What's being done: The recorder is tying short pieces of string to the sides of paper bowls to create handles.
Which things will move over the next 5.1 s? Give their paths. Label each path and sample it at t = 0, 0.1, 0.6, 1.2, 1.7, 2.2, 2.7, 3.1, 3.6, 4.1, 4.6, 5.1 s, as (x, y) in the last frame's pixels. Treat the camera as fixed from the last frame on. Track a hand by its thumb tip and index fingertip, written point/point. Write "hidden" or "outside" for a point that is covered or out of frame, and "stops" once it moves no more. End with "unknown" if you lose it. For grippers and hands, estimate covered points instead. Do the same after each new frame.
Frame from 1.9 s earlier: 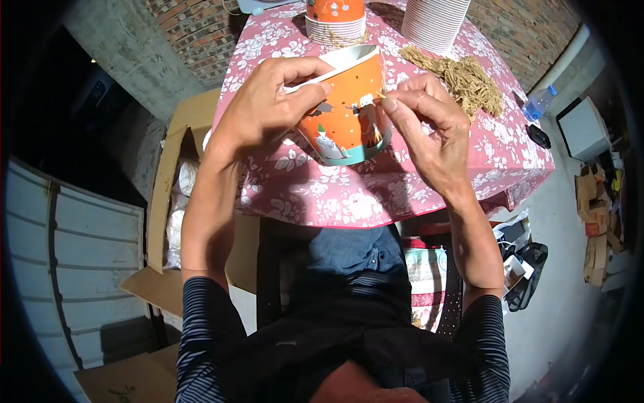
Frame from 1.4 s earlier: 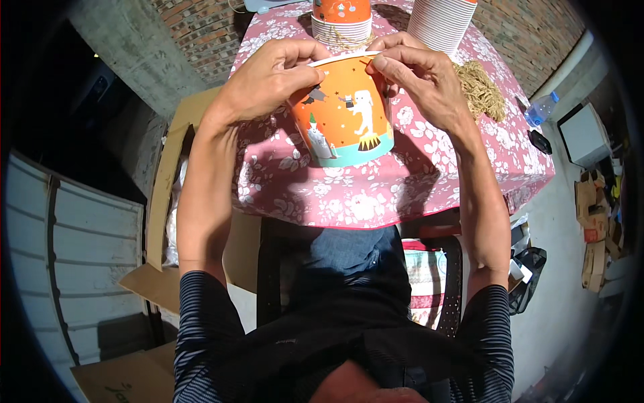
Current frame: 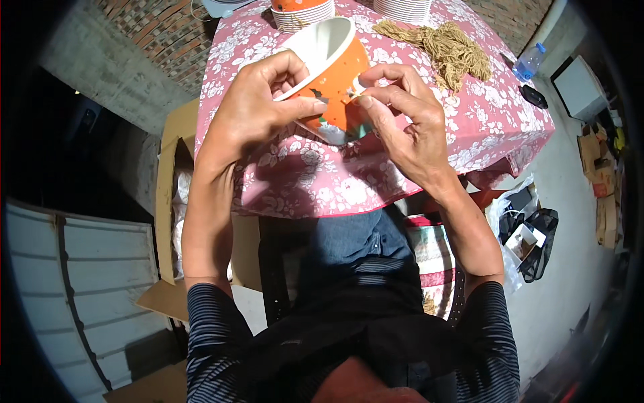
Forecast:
orange paper bowl: (327, 83) (329, 81) (331, 75) (325, 81) (326, 82) (322, 80) (319, 79) (317, 79) (313, 82) (317, 93) (309, 86) (337, 97)
short tan string: (354, 97) (352, 97) (349, 98) (348, 97) (350, 103) (351, 100) (349, 106) (353, 109) (355, 119) (341, 98) (336, 87) (380, 71)
left hand: (318, 111)/(312, 92) (324, 107)/(317, 82) (319, 106)/(307, 81) (339, 110)/(335, 71) (339, 117)/(334, 72) (343, 122)/(345, 80) (337, 105)/(345, 103) (338, 105)/(337, 105) (327, 99)/(324, 105) (315, 86)/(312, 95) (338, 98)/(330, 86) (354, 107)/(354, 97)
right hand: (366, 101)/(362, 94) (364, 104)/(362, 97) (362, 103)/(360, 96) (362, 110)/(361, 104) (364, 114)/(365, 110) (365, 115)/(361, 105) (362, 118)/(358, 103) (362, 119)/(360, 110) (367, 132)/(372, 135) (361, 101)/(357, 94) (336, 103)/(338, 107) (408, 77)/(409, 65)

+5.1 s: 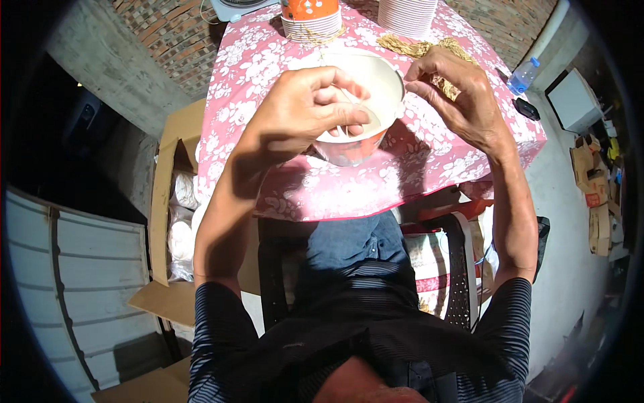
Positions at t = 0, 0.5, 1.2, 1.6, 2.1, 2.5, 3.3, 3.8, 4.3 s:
orange paper bowl: (347, 103) (359, 104) (358, 105) (367, 106) (379, 109) (388, 111) (387, 111) (393, 111) (397, 113)
short tan string: (387, 81) (378, 91) (391, 109) (397, 117) (415, 119) (427, 118) (433, 130) (438, 133) (427, 137)
left hand: (363, 112)/(363, 104) (385, 113)/(381, 114) (379, 99)/(376, 95) (395, 113)/(394, 91) (402, 117)/(403, 93) (411, 128)/(414, 95) (425, 136)/(426, 121) (430, 131)/(426, 127) (425, 127)/(420, 124)
right hand: (412, 87)/(413, 76) (387, 84)/(390, 73) (398, 118)/(406, 113) (400, 130)/(408, 126) (427, 129)/(430, 117) (429, 136)/(434, 145) (440, 134)/(442, 139) (442, 138)/(439, 135) (438, 141)/(437, 142)

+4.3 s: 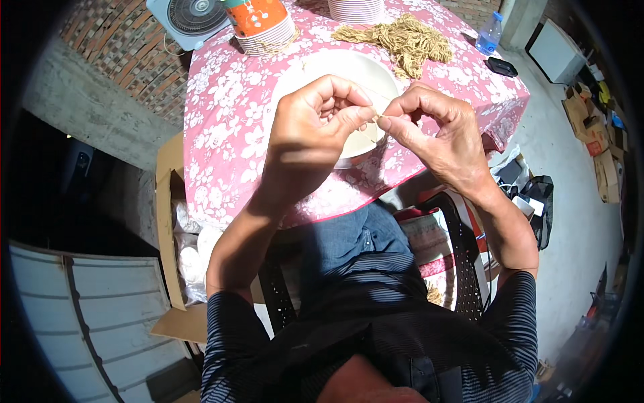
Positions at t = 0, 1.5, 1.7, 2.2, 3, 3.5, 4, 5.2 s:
short tan string: (375, 120) (384, 121) (386, 122) (385, 123) (385, 118) (384, 119) (394, 117) (390, 121)
left hand: (370, 111)/(365, 109) (376, 118)/(369, 115) (378, 126)/(371, 119) (377, 127)/(375, 122) (374, 111)/(365, 88) (374, 109)/(364, 87) (370, 114)/(365, 96) (379, 134)/(373, 138)
right hand: (387, 121)/(389, 123) (400, 126)/(387, 127) (400, 124)/(387, 128) (393, 121)/(385, 121) (391, 115)/(387, 112) (391, 120)/(395, 108) (401, 113)/(408, 111) (391, 127)/(387, 108)

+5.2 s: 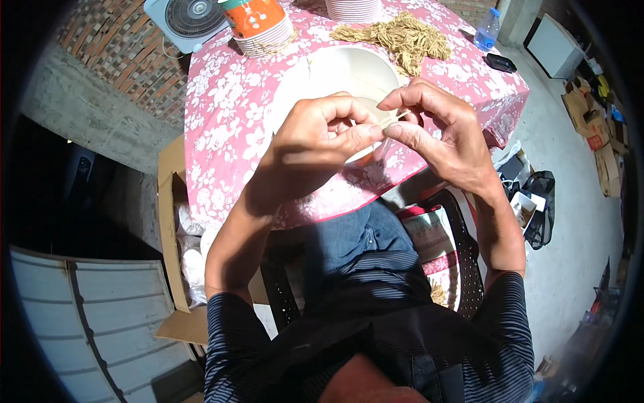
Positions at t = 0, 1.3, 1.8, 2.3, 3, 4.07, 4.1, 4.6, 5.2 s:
orange paper bowl: (337, 103) (350, 113) (307, 128) outside (256, 10) stops
short tan string: (390, 120) (411, 96) (311, 101) hidden hidden hidden hidden hidden hidden
orange paper bowl: hidden hidden hidden outside hidden hidden hidden (333, 29) (324, 74)
left hand: (381, 133)/(375, 137) (346, 145)/(337, 146) (261, 82)/(260, 81) (196, 9)/(180, 1) outside outside outside (295, 34)/(295, 29) (285, 118)/(293, 111)
right hand: (392, 125)/(388, 107) (418, 57)/(417, 64) (348, 178)/(350, 119) outside outside unknown

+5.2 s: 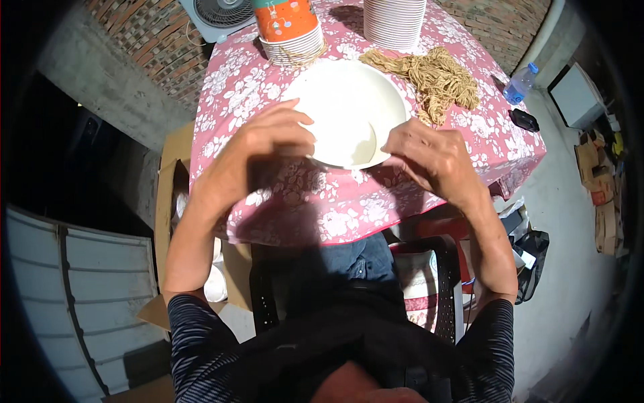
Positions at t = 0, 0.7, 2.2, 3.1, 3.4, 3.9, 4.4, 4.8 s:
orange paper bowl: (347, 115) (318, 144) (308, 109) (278, 109) (278, 109) (278, 109) (278, 109) (302, 111)
short tan string: hidden hidden (393, 169) (343, 186) (336, 188) (332, 202) (361, 167) (356, 141)
left hand: (298, 156)/(307, 150) (305, 121)/(308, 118) (309, 145)/(310, 130) (318, 181)/(320, 154) (332, 202)/(333, 183) (317, 198)/(318, 198) (317, 159)/(310, 138) (306, 119)/(305, 100)
right hand: (393, 159)/(390, 145) (341, 109)/(334, 105) (408, 178)/(401, 170) (352, 186)/(362, 181) (345, 188)/(355, 181) (340, 202)/(337, 198) (369, 173)/(367, 176) (362, 145)/(360, 147)

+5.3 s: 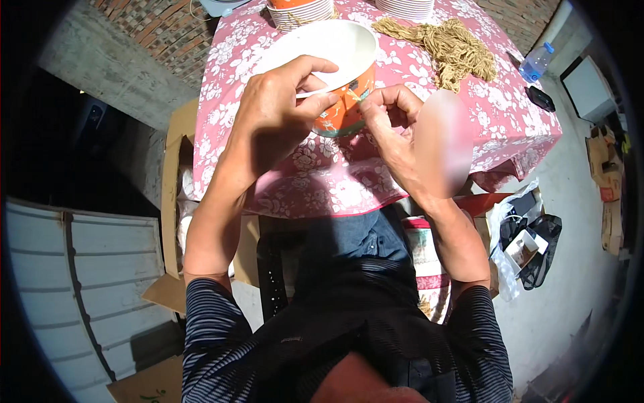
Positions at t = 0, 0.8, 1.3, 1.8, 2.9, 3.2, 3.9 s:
left hand: (331, 96)/(330, 75) (338, 98)/(352, 91) (350, 104)/(362, 87) (345, 104)/(358, 100) (349, 106)/(351, 64) (337, 99)/(350, 71) (343, 89)/(339, 85)
right hand: (367, 106)/(367, 111) (369, 108)/(366, 114) (373, 109)/(369, 115) (370, 112)/(367, 111) (364, 107)/(365, 105) (362, 105)/(363, 104) (360, 102)/(364, 97)

